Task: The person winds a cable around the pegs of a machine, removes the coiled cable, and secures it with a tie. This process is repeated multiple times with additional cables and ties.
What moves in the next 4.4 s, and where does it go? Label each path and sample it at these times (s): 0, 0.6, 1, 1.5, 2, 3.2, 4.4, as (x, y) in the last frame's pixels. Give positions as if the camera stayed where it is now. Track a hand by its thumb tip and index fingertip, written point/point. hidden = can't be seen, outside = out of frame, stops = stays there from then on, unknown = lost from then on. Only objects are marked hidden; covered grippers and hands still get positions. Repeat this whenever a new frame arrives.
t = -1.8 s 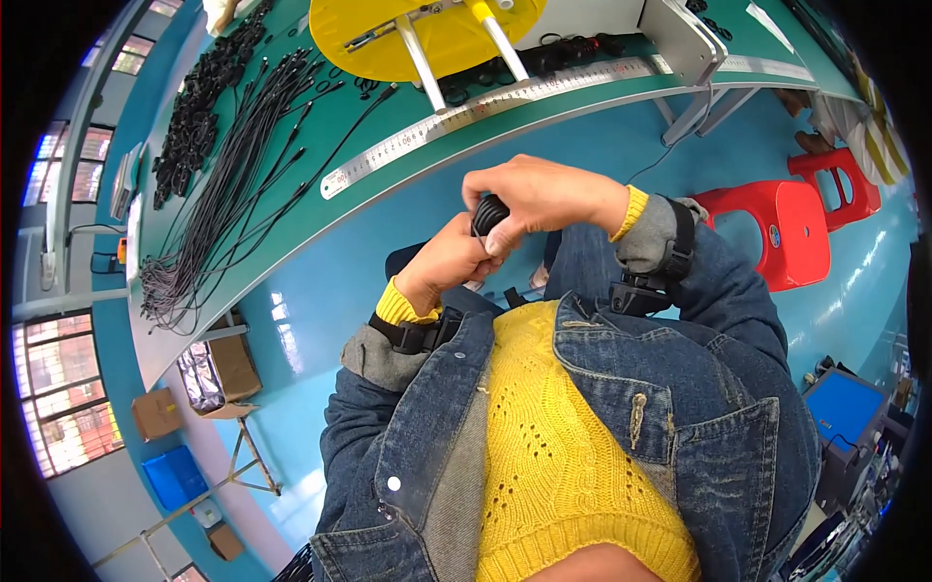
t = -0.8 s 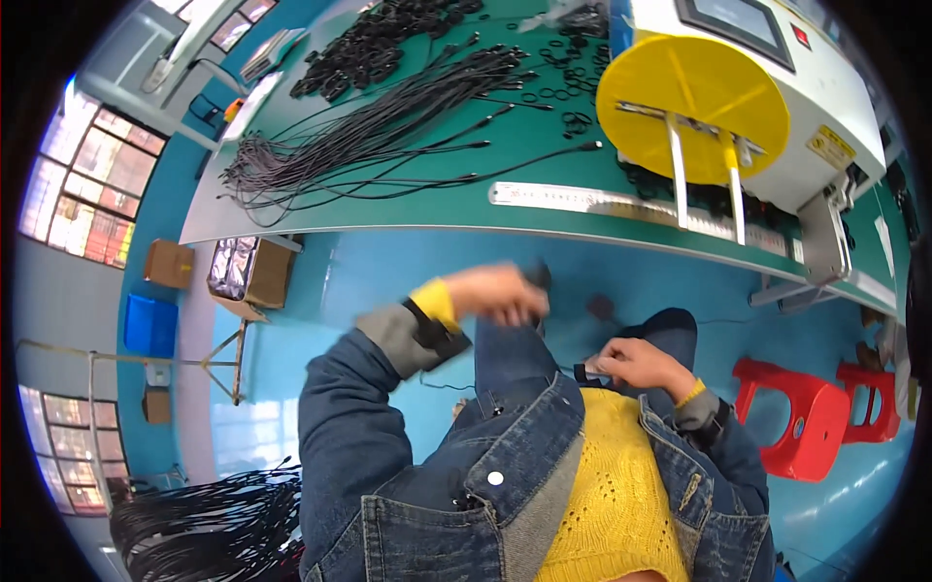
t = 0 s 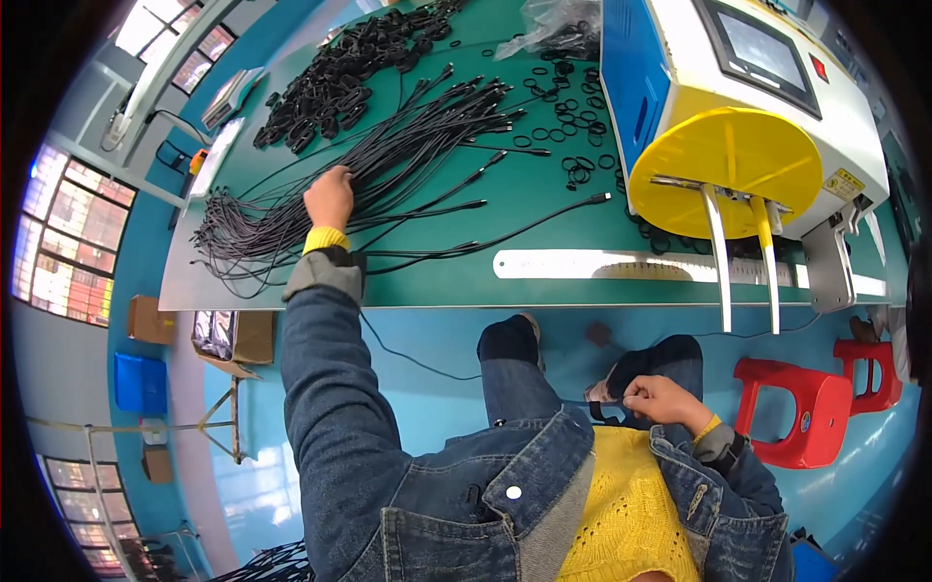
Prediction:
black cable: (347, 173) (374, 394) (469, 446) (755, 381) (796, 213) (807, 263) (823, 266)
left hand: (345, 176)/(343, 172) (362, 397)/(364, 388) (467, 439)/(469, 419) (787, 388)/(802, 381) (805, 233)/(800, 222) (774, 297)/(786, 270) (826, 300)/(830, 241)
right hand: (627, 403)/(629, 403) (638, 405)/(680, 330) (602, 482)/(593, 466) (820, 365)/(838, 354) (807, 238)/(810, 245) (755, 351)/(754, 355) (805, 292)/(835, 237)

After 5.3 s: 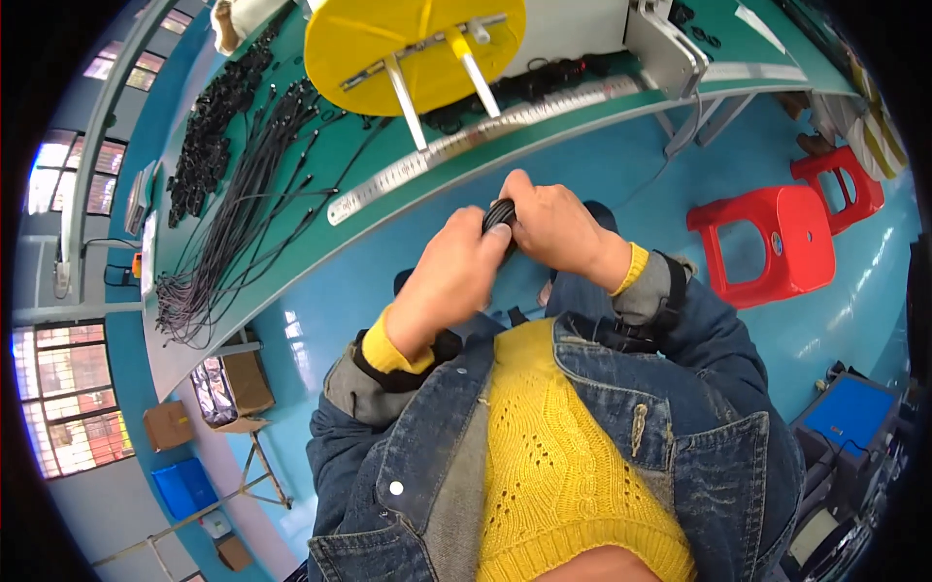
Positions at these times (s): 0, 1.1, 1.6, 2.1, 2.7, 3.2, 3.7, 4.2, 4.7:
black cable: (499, 223) (505, 269) (462, 234) (439, 234) (469, 264) (458, 263) (468, 274) hidden hidden
left hand: (494, 230)/(477, 223) (531, 283)/(525, 289) (486, 240)/(484, 235) (464, 238)/(460, 224) (490, 282)/(487, 273) (479, 273)/(488, 260) (448, 246)/(488, 269) (483, 309)/(469, 308) (169, 213)/(174, 210)
right hand: (511, 215)/(513, 196) (510, 263)/(508, 247) (489, 111)/(496, 103) (471, 234)/(473, 246) (487, 251)/(477, 241) (489, 244)/(484, 241) (466, 263)/(476, 248) (433, 301)/(454, 283) (444, 315)/(455, 317)

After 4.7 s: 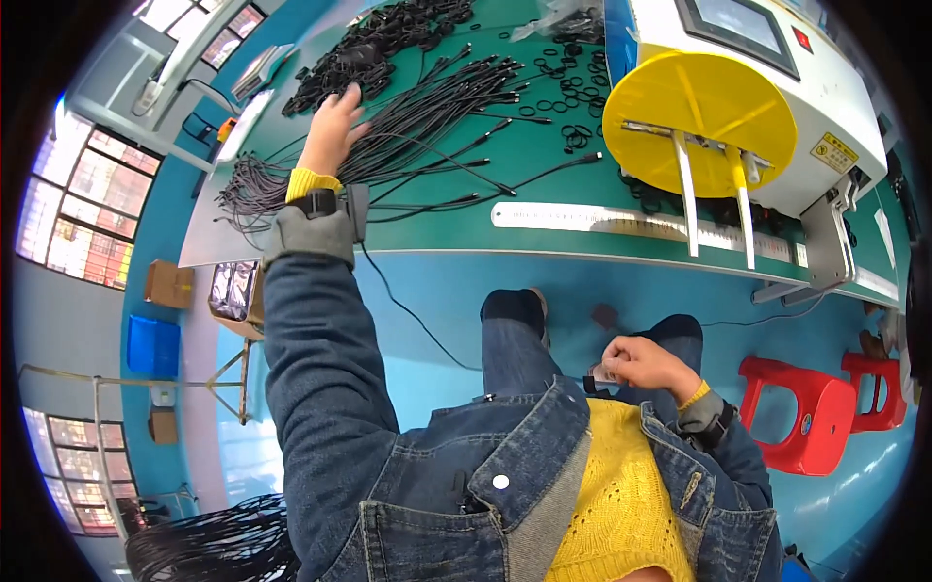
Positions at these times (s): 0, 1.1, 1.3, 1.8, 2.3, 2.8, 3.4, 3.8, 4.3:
black cable: hidden (442, 198) (533, 289) (721, 332) (739, 158) (730, 157) (766, 188) (768, 205) (792, 210)
left hand: (359, 91)/(357, 92) (429, 205)/(441, 196) (507, 286)/(515, 278) (726, 337)/(729, 325) (733, 165)/(720, 164) (722, 166)/(713, 163) (744, 201)/(743, 179) (742, 227)/(750, 197) (787, 221)/(781, 167)
right hand: (605, 362)/(608, 367) (650, 330)/(663, 290) (693, 316)/(720, 276) (801, 327)/(814, 313) (784, 194)/(788, 190) (754, 250)/(754, 257) (730, 308)/(730, 310) (739, 300)/(738, 300) (776, 224)/(814, 186)

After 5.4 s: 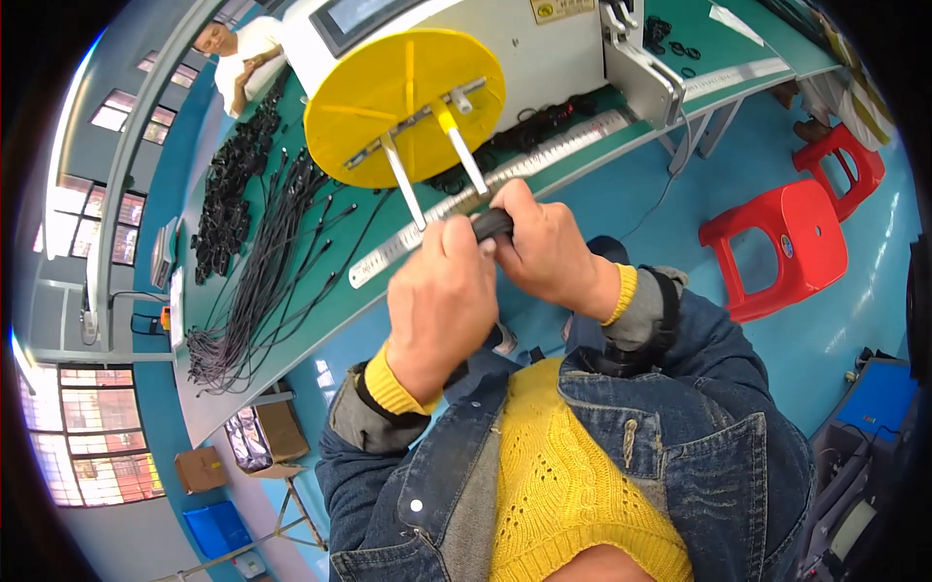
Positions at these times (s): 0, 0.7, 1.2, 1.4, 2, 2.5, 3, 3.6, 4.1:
black cable: (491, 226) (506, 330) (512, 319) (513, 325) (496, 311) (442, 281) (464, 282) (498, 302) (491, 306)
left hand: (489, 244)/(465, 246) (526, 322)/(528, 333) (526, 314)/(532, 329) (528, 319)/(531, 336) (519, 328)/(513, 333) (463, 267)/(464, 271) (486, 280)/(490, 281) (518, 320)/(518, 311) (504, 311)/(494, 292)
right hand: (487, 231)/(501, 206) (516, 309)/(519, 297) (516, 305)/(513, 300) (527, 308)/(525, 302) (510, 314)/(502, 302) (467, 188)/(476, 191) (513, 301)/(498, 301) (498, 317)/(483, 285) (480, 314)/(487, 285)

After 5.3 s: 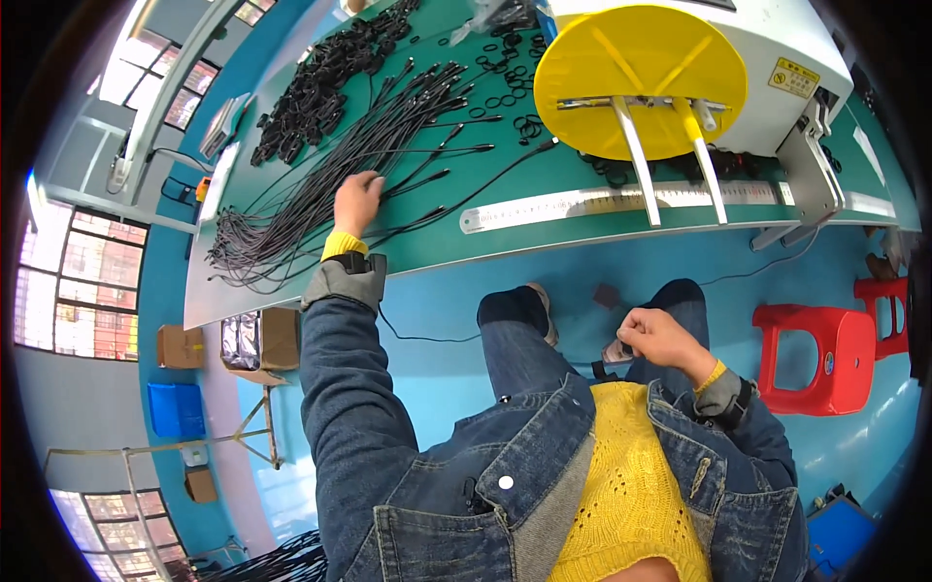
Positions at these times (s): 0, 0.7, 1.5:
black cable: hidden (349, 172) (369, 338)
left hand: (374, 175)/(366, 168) (352, 170)/(345, 172) (348, 356)/(359, 338)
right hand: (621, 330)/(627, 338) (613, 338)/(620, 345) (680, 309)/(728, 231)

